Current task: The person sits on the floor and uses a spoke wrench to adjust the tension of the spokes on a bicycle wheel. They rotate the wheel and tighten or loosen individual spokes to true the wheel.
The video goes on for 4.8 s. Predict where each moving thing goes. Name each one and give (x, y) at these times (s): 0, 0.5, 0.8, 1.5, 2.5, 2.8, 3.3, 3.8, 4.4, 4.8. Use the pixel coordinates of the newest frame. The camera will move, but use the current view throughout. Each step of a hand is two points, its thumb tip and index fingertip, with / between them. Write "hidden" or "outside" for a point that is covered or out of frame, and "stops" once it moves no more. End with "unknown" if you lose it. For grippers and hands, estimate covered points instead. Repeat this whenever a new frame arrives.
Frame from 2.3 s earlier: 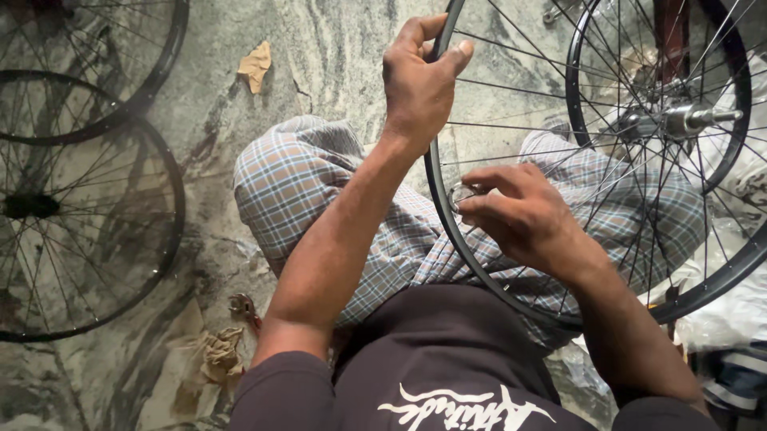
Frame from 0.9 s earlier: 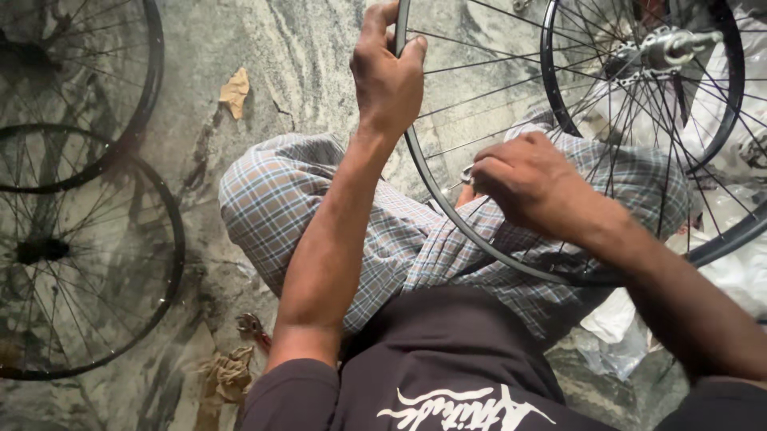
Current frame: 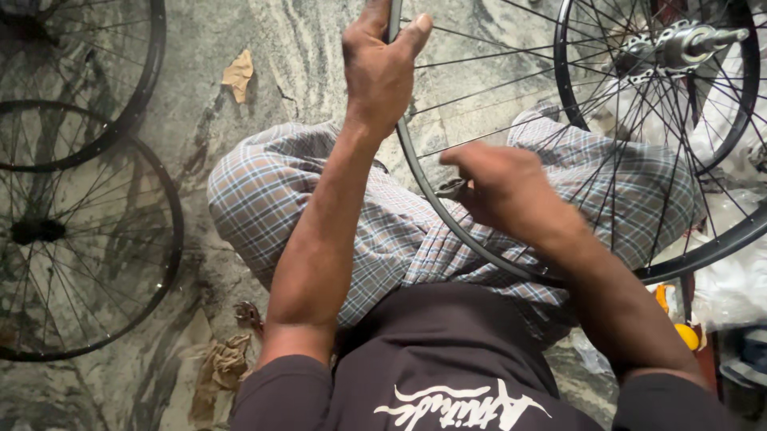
black bicycle wheel with silver hub: (663, 51) (660, 54) (658, 54) (659, 53) (654, 51) (661, 53) (656, 51) (656, 48) (620, 45) (620, 49)
small metal spoke wrench: (451, 188) (437, 189) (437, 187) (450, 188) (443, 185) (472, 167) (457, 180) (449, 182) (451, 158) (444, 157)
left hand: (424, 19)/outside (419, 20)/(417, 2) (417, 22)/outside (420, 23)/outside (418, 20)/outside (422, 20)/outside (424, 21)/outside (423, 19)/outside (415, 30)/outside (424, 49)/(394, 7)
right hand: (456, 189)/(442, 158) (464, 189)/(452, 179) (461, 183)/(454, 167) (451, 189)/(446, 159) (453, 207)/(455, 193) (465, 182)/(482, 173) (451, 188)/(471, 179) (449, 184)/(463, 177) (457, 157)/(458, 152) (450, 162)/(455, 147)

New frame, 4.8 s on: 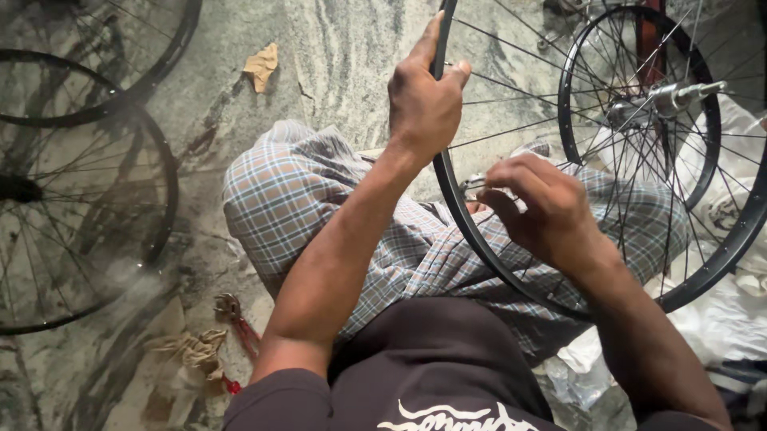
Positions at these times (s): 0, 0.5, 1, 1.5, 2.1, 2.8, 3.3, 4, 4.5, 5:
black bicycle wheel with silver hub: (650, 104) (668, 115) (679, 108) (686, 104) (681, 112) (681, 113) (658, 134) (649, 133) stops
small metal spoke wrench: (473, 186) (474, 202) (466, 204) (460, 202) (478, 198) (466, 203) (488, 193) (477, 233) (466, 234) (476, 230)
left hand: (459, 76)/(433, 30) (462, 82)/(441, 28) (456, 90)/(433, 39) (456, 79)/(431, 21) (468, 68)/(445, 11) (464, 65)/(440, 4) (457, 57)/(455, 30) (452, 45)/(437, 60) (453, 41)/(436, 68) (459, 44)/(450, 60)
right hand: (478, 191)/(486, 178) (482, 201)/(476, 175) (471, 190)/(465, 169) (464, 188)/(467, 178) (474, 211)/(488, 192) (468, 217)/(464, 191) (498, 209)/(501, 204) (473, 249)/(488, 232) (465, 243)/(473, 222) (474, 241)/(481, 227)

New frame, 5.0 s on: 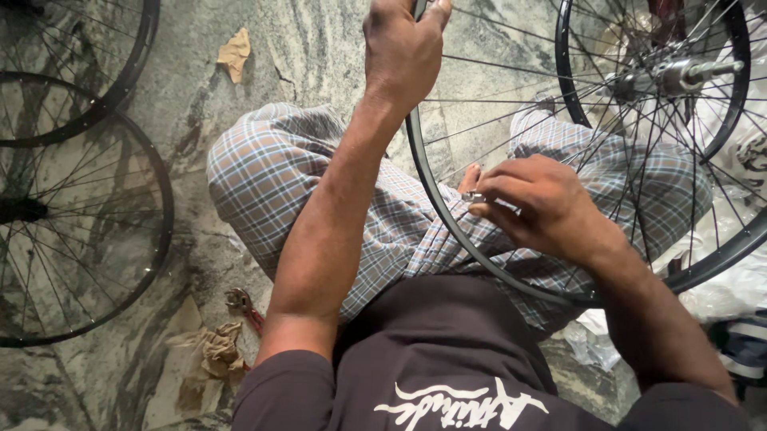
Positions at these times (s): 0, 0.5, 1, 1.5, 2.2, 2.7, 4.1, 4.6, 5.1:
small metal spoke wrench: (473, 198) (446, 179) (443, 178) (443, 185) (446, 182) (435, 182) (454, 176) (444, 180) (441, 183)
left hand: outside/(436, 17) (443, 9)/outside (438, 9)/outside (441, 14)/outside (434, 26)/outside (431, 31)/outside (437, 22)/outside (436, 19)/outside (441, 17)/outside
right hand: (473, 209)/(479, 195) (456, 182)/(449, 173) (450, 202)/(436, 181) (444, 191)/(450, 174) (445, 200)/(448, 190) (458, 180)/(457, 167) (456, 189)/(470, 178) (444, 186)/(455, 177) (451, 186)/(460, 178)

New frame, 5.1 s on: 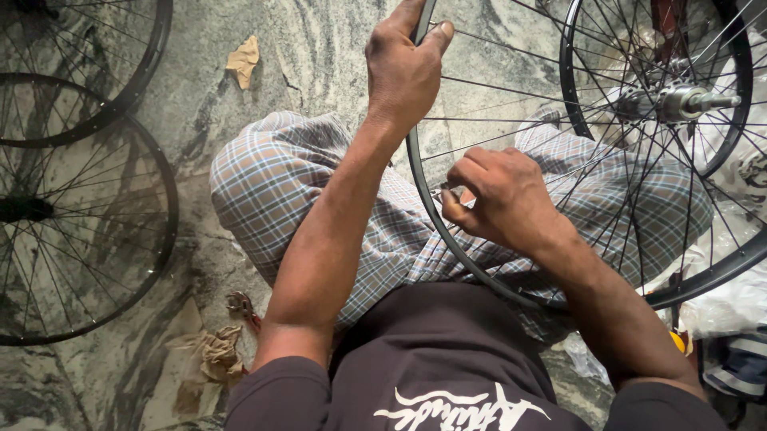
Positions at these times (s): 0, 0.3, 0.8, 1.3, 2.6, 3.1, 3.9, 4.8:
black bicycle wheel with silver hub: (659, 104) (657, 107) (655, 102) (655, 108) (716, 105) (659, 97) (657, 100) (664, 105)
small metal spoke wrench: (443, 192) (443, 192) (437, 193) (445, 194) (464, 217) (459, 211) (447, 204) (450, 206)
right hand: (453, 195)/(462, 187) (451, 191)/(446, 182) (457, 189)/(456, 183) (444, 220)/(445, 204) (472, 223)/(470, 209) (463, 213)/(457, 186) (460, 228)/(447, 196) (457, 212)/(460, 193)

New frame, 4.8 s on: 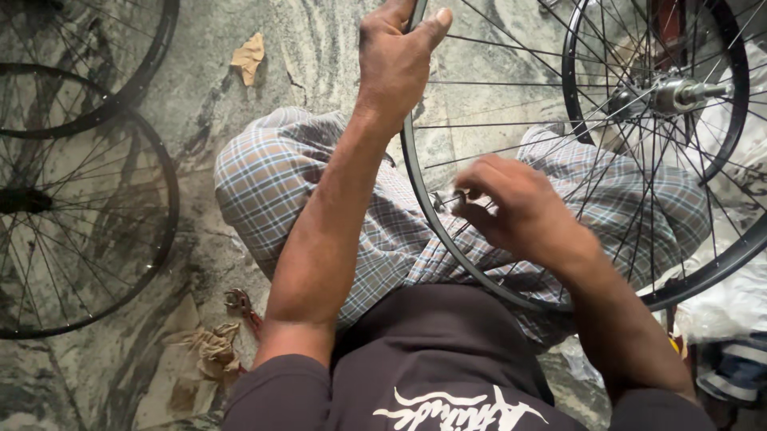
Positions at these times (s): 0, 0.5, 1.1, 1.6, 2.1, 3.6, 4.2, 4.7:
small metal spoke wrench: (446, 200) (437, 197) (442, 198) (461, 186) (453, 193) (445, 203) (463, 179) (438, 170)
right hand: (453, 207)/(456, 188) (450, 187)/(448, 181) (456, 224)/(453, 207) (458, 204)/(473, 192) (452, 202)/(463, 195) (453, 219)/(449, 195) (459, 193)/(468, 180) (451, 167)/(445, 153)

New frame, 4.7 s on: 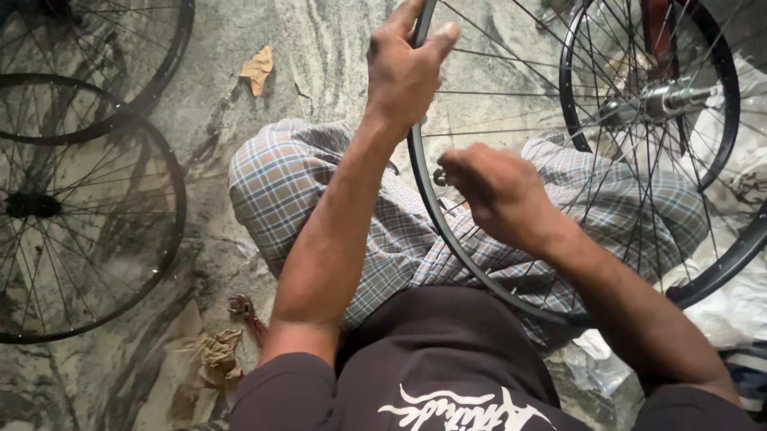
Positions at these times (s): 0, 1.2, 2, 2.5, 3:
black bicycle wheel with silver hub: (642, 107) (645, 82) stops
small metal spoke wrench: (441, 177) (461, 216) (447, 218) stops
left hand: (448, 32)/outside (435, 25)/(433, 34) (404, 60)/(418, 37) (398, 57)/(414, 42) (416, 28)/(408, 46)
right hand: (454, 175)/(448, 162) (478, 239)/(472, 223) (469, 222)/(457, 205) (462, 240)/(456, 221) (469, 214)/(463, 200)

